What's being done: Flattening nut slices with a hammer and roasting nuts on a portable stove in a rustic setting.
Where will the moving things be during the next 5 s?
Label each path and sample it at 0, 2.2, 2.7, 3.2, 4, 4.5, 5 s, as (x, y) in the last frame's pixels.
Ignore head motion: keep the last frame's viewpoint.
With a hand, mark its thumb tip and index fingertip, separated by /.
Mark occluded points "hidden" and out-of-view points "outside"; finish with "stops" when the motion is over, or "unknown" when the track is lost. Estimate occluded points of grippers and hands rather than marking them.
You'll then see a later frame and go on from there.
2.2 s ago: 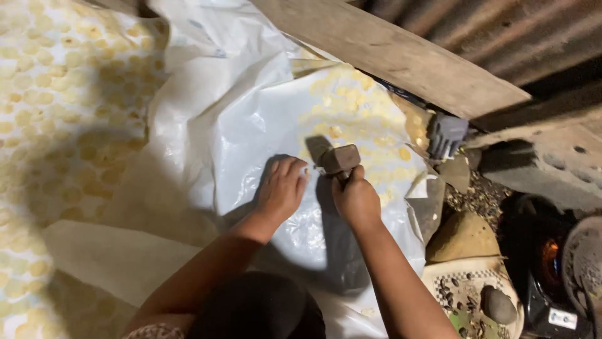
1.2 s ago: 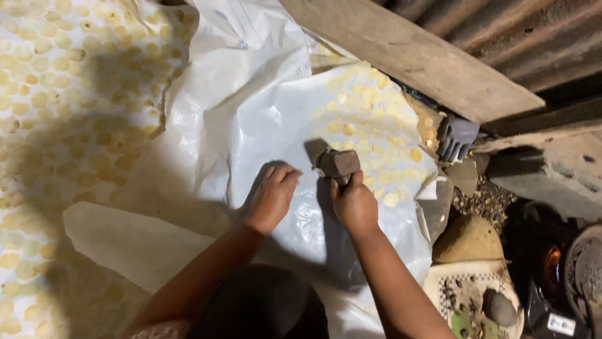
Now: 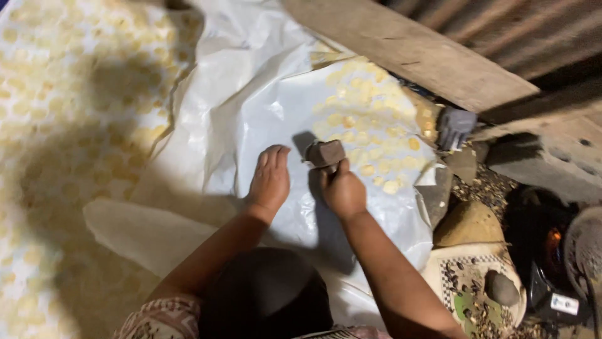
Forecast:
hammer with metal head and brown handle: (326, 158) (382, 235) stops
slotted metal ladle with wooden handle: (591, 268) outside outside outside (596, 326) (570, 309) (570, 309)
round grey stone: (502, 288) (502, 288) (502, 288) (502, 288) (502, 288) (502, 288) outside
right hand: (325, 172)/(343, 166) outside outside outside outside outside (513, 329)/(512, 315)

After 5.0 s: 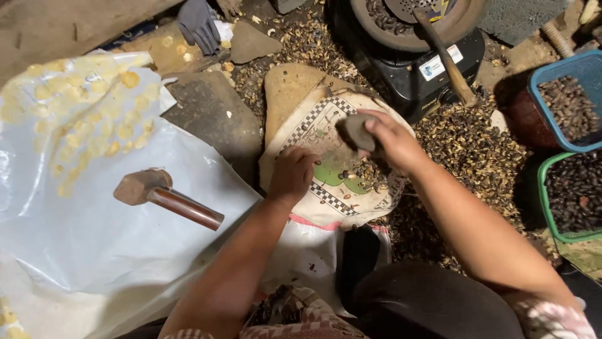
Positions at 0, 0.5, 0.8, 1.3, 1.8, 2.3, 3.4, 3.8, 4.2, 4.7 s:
round grey stone: (359, 133) (353, 163) (353, 171) (346, 156) (338, 159) (335, 162) (339, 160) (335, 154) (330, 167) (325, 151)
left hand: (314, 166)/(318, 158) (316, 165)/(317, 156) (326, 166)/(323, 159) (307, 168)/(308, 157) (314, 175)/(310, 159) (306, 166)/(307, 157) (315, 168)/(311, 161) (301, 171)/(298, 162) (305, 173)/(303, 166) (293, 169)/(293, 159)
right hand: (365, 123)/(359, 110) (340, 167)/(341, 144) (343, 177)/(353, 160) (335, 161)/(345, 142) (326, 167)/(334, 146) (327, 169)/(338, 152) (329, 173)/(336, 152) (320, 160)/(331, 141) (318, 181)/(323, 154) (315, 158)/(325, 142)

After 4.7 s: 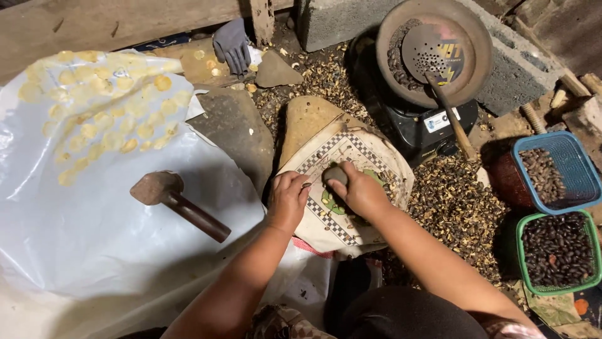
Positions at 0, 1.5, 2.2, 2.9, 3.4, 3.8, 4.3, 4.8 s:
round grey stone: (335, 176) (325, 180) (326, 175) (349, 151) (358, 155) stops
left hand: (309, 189)/(311, 179) (307, 186)/(309, 176) (315, 200)/(294, 169) (317, 199)/(302, 166) (345, 206)/(346, 198) (338, 203)/(349, 195) (344, 206)/(349, 203) (338, 200)/(342, 197)
right hand: (332, 181)/(343, 167) (322, 195)/(327, 172) (326, 188)/(337, 173) (349, 173)/(349, 150) (356, 211)/(351, 202) (383, 196)/(381, 194) (368, 211)/(372, 206) (374, 188)/(377, 190)

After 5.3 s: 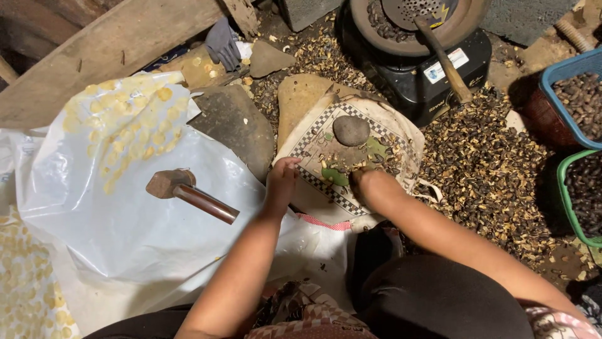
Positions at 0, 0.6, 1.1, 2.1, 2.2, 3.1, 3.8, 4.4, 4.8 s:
hammer with metal head and brown handle: (188, 193) (188, 193) (188, 193) (188, 193) (188, 193) (188, 193) (169, 181) (153, 137) (154, 138)
handful of pale shelled nut kernels: hidden hidden hidden hidden (338, 160) (271, 174) hidden hidden hidden
left hand: (292, 163)/(299, 165) (292, 172)/(295, 184) (315, 177)/(314, 171) (298, 178)/(305, 178) (317, 191)/(318, 185) (272, 157)/(286, 153) (156, 177)/(155, 170) (177, 161)/(173, 158) (180, 163)/(179, 158)
right hand: (358, 189)/(358, 183) (335, 171)/(338, 165) (337, 159)/(332, 156) (325, 172)/(325, 164) (337, 172)/(336, 164) (345, 124)/(336, 122) (178, 190)/(189, 175) (164, 144)/(166, 135) (165, 146)/(176, 134)

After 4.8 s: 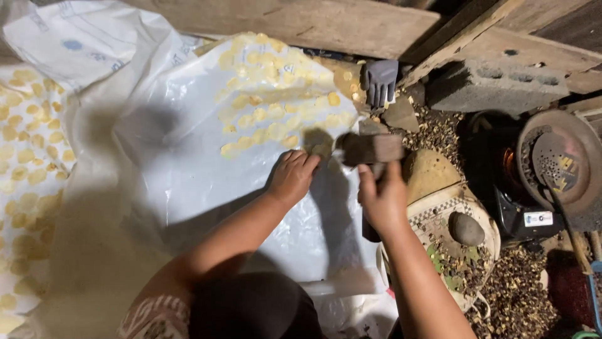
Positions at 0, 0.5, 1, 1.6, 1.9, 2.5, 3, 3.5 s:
hammer with metal head and brown handle: (373, 162) (351, 173) (327, 168) (331, 155) (337, 150) (361, 143) (302, 140) (313, 146)
left hand: (314, 166)/(316, 161) (301, 171)/(308, 157) (280, 167)/(278, 159) (283, 157)/(281, 154) (286, 159)/(283, 153) (274, 162)/(274, 143) (258, 157)/(258, 154) (252, 160)/(249, 154)
right hand: (362, 168)/(373, 163) (341, 180)/(355, 177) (318, 180)/(340, 172) (322, 170)/(338, 156) (320, 163)/(327, 154) (334, 161)/(338, 154) (297, 157)/(313, 146) (304, 159)/(322, 151)

